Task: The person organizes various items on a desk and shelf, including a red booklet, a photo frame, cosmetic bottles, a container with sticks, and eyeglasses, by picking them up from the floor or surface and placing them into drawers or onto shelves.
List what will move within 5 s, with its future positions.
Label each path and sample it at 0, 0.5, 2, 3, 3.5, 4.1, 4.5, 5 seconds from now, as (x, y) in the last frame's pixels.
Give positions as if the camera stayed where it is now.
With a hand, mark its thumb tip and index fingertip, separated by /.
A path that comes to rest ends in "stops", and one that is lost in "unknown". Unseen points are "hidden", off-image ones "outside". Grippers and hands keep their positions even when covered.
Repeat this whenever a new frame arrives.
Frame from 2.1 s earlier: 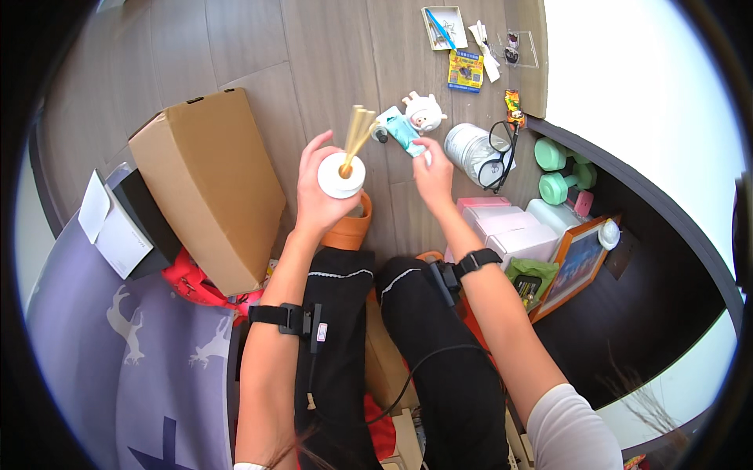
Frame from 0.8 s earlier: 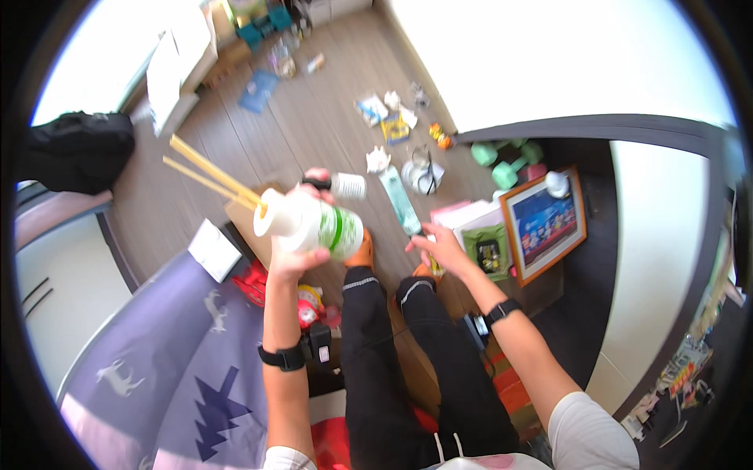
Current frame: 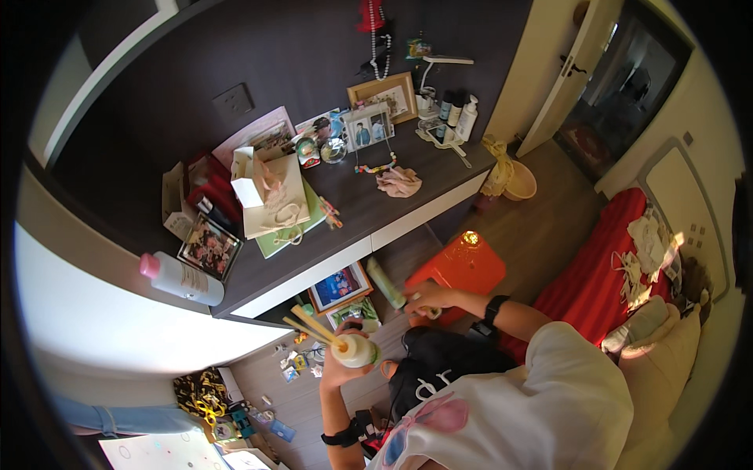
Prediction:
white reed diffuser bottle with sticks: (354, 350) (417, 254) (421, 214) (422, 199) (425, 184) (470, 169) (438, 180) (406, 219)
teal cosmetic tube: (385, 283) (457, 164) (441, 107) (436, 103) stops
small clear bottle with black cap: (332, 334) (422, 242) hidden hidden hidden hidden (464, 163) (413, 183)
small yellow bottle with white cap: (433, 311) (478, 212) hidden (440, 152) (416, 129) (449, 157) (475, 181) (428, 196)
left hand: (374, 367)/(366, 341) (427, 279)/(422, 253) (431, 237)/(417, 212) (433, 223)/(420, 198) (440, 203)/(421, 187) (475, 190)/(473, 170) (451, 193)/(439, 179) (424, 227)/(397, 211)
right hand: (407, 311)/(398, 306) (464, 189)/(457, 193) (435, 119)/(440, 121) (440, 138)/(437, 133) (417, 119)/(417, 124) (459, 198)/(451, 184) (465, 160)/(466, 167) (412, 180)/(409, 186)

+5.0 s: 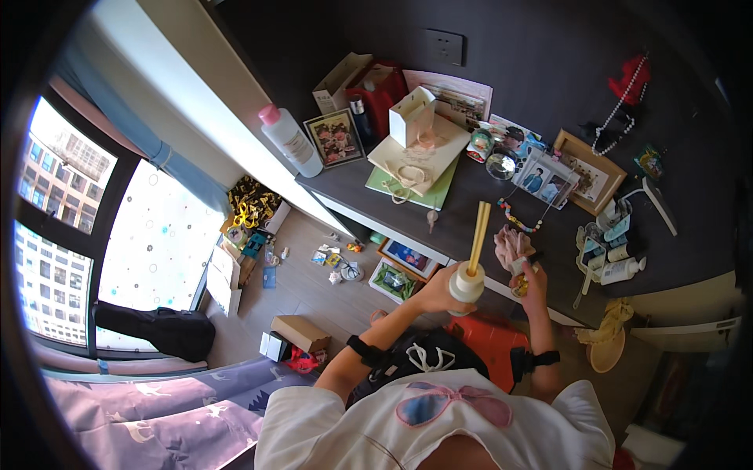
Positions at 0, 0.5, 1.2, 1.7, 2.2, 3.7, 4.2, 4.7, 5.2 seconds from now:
white reed diffuser bottle with sticks: (466, 288) (389, 263) (487, 282) (591, 214) (594, 213) (600, 217) stops
small clear bottle with black cap: (524, 263) (518, 252) (523, 293) (538, 352) (540, 356) (587, 282) (594, 284) hidden hidden
small yellow bottle with white cap: (520, 287) (512, 274) (516, 316) (539, 364) (543, 366) (606, 300) (610, 288) (618, 288) hidden
left hand: (473, 308)/(476, 272) (381, 278)/(403, 245) (481, 305)/(491, 270) (594, 229)/(581, 201) (588, 226)/(581, 193) (586, 288)/(593, 277) (588, 291)/(594, 279) (471, 329)/(474, 321) (295, 300)/(301, 300)
right hand: (525, 261)/(519, 261) (529, 248)/(513, 242) (526, 288)/(521, 298) (540, 350)/(532, 357) (543, 353)/(534, 359) (590, 298)/(605, 299) (591, 299)/(594, 298) (507, 336)/(504, 335) (357, 290)/(358, 289)

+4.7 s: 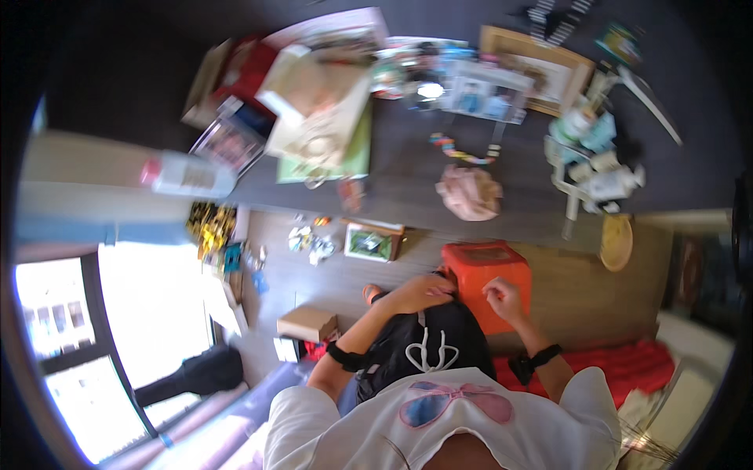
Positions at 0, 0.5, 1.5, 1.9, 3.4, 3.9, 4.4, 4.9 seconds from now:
round white lidded container: (322, 250) (322, 250) (322, 250) (322, 250) (286, 262) (258, 296) (357, 289) (540, 217)
black-framed eyeglasses: hidden hidden (322, 247) (322, 247) (283, 264) (251, 294) (353, 282) (556, 189)
left hand: (447, 298)/(448, 286) (275, 316)/(280, 312) (308, 278)/(311, 280) (314, 267)/(316, 267) (285, 263)/(295, 255) (255, 293)/(277, 287) (337, 276)/(371, 268) (530, 246)/(512, 191)
right hand: (492, 289)/(489, 289) (324, 286)/(324, 284) (316, 233)/(317, 230) (302, 220)/(302, 210) (290, 268)/(283, 252) (265, 303)/(251, 282) (365, 293)/(369, 267) (548, 202)/(562, 181)

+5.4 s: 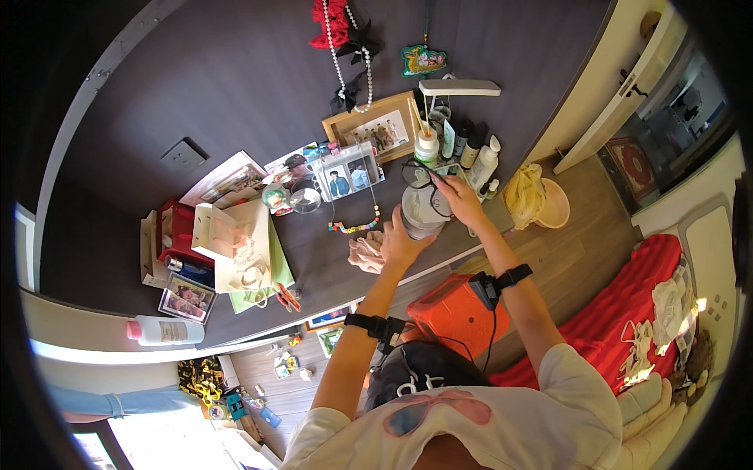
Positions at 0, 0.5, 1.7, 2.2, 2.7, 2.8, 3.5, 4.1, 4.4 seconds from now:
round white lidded container: (425, 208) (411, 192) (401, 171) stops
black-framed eyeglasses: (428, 188) (466, 187) (419, 259) (427, 254) (409, 168) (405, 152) (412, 148) hidden hidden
left hand: (426, 240)/(389, 208) (429, 211)/(392, 186) (427, 249)/(415, 245) (417, 228)/(427, 239) (368, 219)/(374, 210) (372, 229)/(380, 222) (309, 355)/(316, 344) (268, 440)/(271, 433) (270, 428)/(275, 422)
right hand: (437, 183)/(434, 178) (475, 189)/(458, 187) (435, 276)/(427, 255) (445, 234)/(441, 223) (445, 165)/(443, 157) (438, 150)/(438, 142) (445, 189)/(440, 183) (283, 393)/(286, 393) (275, 385)/(278, 385)

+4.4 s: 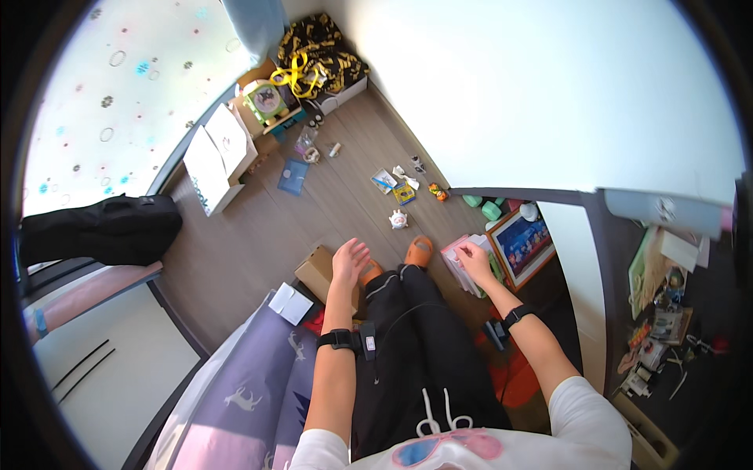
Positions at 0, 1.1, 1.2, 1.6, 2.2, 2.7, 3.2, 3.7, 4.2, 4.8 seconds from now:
yellow and blue card packet: (405, 194) (409, 199) (408, 202) (383, 205) (376, 209) (371, 200) (389, 187) (387, 194) (392, 196) (381, 199)
white bow hair clip: (406, 177) (406, 177) (406, 177) (404, 178) (395, 181) (389, 192) (417, 168) (430, 175) (400, 186) (423, 167)
small white tray of hair clips: (385, 181) (385, 181) (385, 181) (385, 181) (383, 183) (379, 195) (378, 196) (376, 202) (380, 204) (370, 207)
left hand: (350, 241)/(357, 238) (377, 206)/(379, 208) (386, 204)/(384, 206) (381, 202)/(381, 203) (377, 206)/(376, 206) (367, 194)/(374, 188) (377, 193)/(380, 193) (378, 198)/(380, 200) (381, 201)/(386, 202) (372, 205)/(375, 206)
right hand: (456, 249)/(455, 250) (410, 204)/(423, 199) (410, 206)/(421, 201) (407, 193)/(407, 184) (397, 181)/(399, 178) (391, 193)/(395, 190) (408, 174)/(416, 171) (424, 175)/(428, 176) (395, 190)/(398, 190) (413, 170)/(421, 163)

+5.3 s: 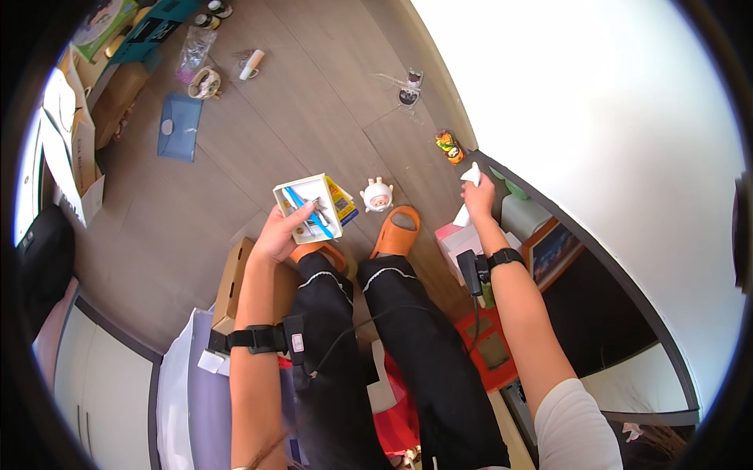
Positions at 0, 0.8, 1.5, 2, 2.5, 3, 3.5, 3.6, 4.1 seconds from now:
yellow and blue card packet: (342, 202) (366, 230) (427, 260) outside outside (575, 436) (594, 418) stops
white bow hair clip: (469, 186) (415, 212) (456, 239) (545, 444) outside (595, 423) (636, 390) (639, 392) (617, 389)
small white tray of hair clips: (308, 209) (337, 230) (386, 264) outside outside (583, 438) (605, 419) (605, 418) (611, 415)
orange and yellow figurine: (449, 147) (398, 185) (440, 203) (556, 466) (573, 466) (615, 417) (657, 380) (659, 383) (637, 380)
white round-headed doll figurine: (376, 195) (376, 195) (408, 215) (545, 353) (593, 408) (611, 431) (644, 409) (645, 412) (650, 413)
left hand: (311, 201)/(316, 193) (340, 223)/(346, 220) (394, 256)/(396, 232) outside outside (585, 435)/(583, 428) (607, 416)/(605, 408) (608, 415)/(606, 407) (613, 412)/(611, 405)
right hand: (470, 176)/(472, 169) (398, 196)/(396, 193) (444, 224)/(427, 202) (541, 459)/(515, 455) (564, 463)/(551, 468) (610, 417)/(608, 413) (653, 388)/(649, 378) (655, 391)/(650, 381) (631, 386)/(627, 377)

